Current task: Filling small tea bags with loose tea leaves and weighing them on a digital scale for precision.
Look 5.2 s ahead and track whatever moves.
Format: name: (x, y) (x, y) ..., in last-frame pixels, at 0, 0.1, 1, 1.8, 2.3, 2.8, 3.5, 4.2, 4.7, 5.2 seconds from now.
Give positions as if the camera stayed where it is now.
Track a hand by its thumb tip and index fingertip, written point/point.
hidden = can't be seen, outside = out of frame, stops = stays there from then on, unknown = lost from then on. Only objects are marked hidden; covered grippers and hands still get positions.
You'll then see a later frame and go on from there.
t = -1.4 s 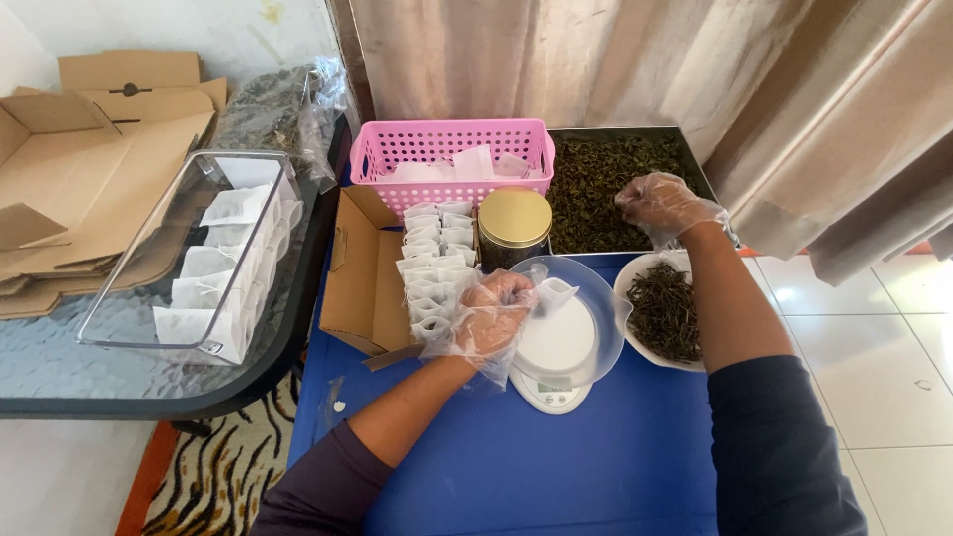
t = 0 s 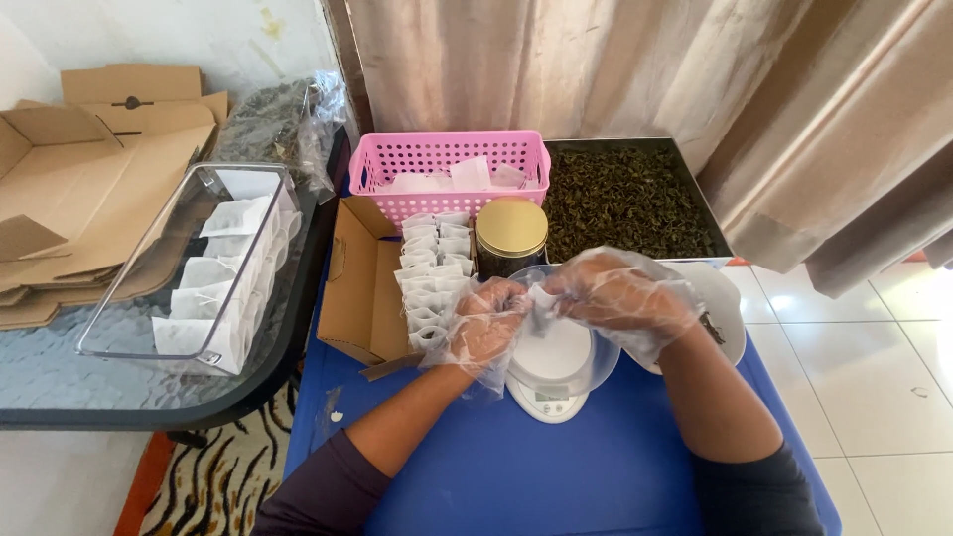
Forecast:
pinch of loose tea leaves: hidden hidden hidden hidden hidden hidden hidden hidden (573, 251) (557, 299)
right hand: (573, 270)/(573, 267) (579, 260)/(578, 258) (583, 236)/(586, 224) (570, 217)/(571, 193) (572, 222)/(574, 216) (610, 201)/(624, 201) (607, 189)/(605, 188) (600, 209)/(604, 208) (575, 254)/(569, 256) (556, 297)/(549, 299)

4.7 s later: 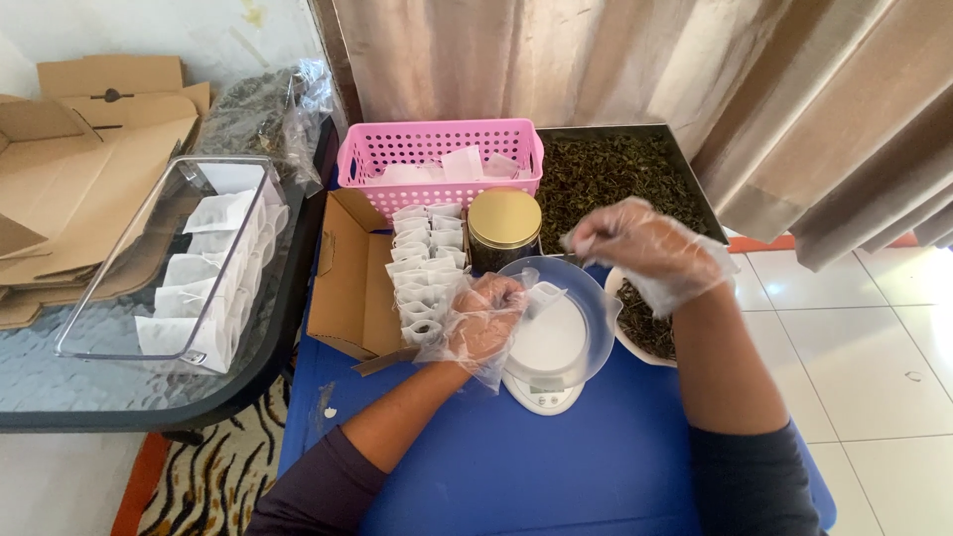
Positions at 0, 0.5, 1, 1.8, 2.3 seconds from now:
pinch of loose tea leaves: (567, 243) (552, 292) (554, 298) hidden hidden
right hand: (569, 245)/(562, 248) (550, 290)/(543, 292) (556, 292)/(543, 288) (587, 290)/(582, 287) (656, 283)/(646, 250)

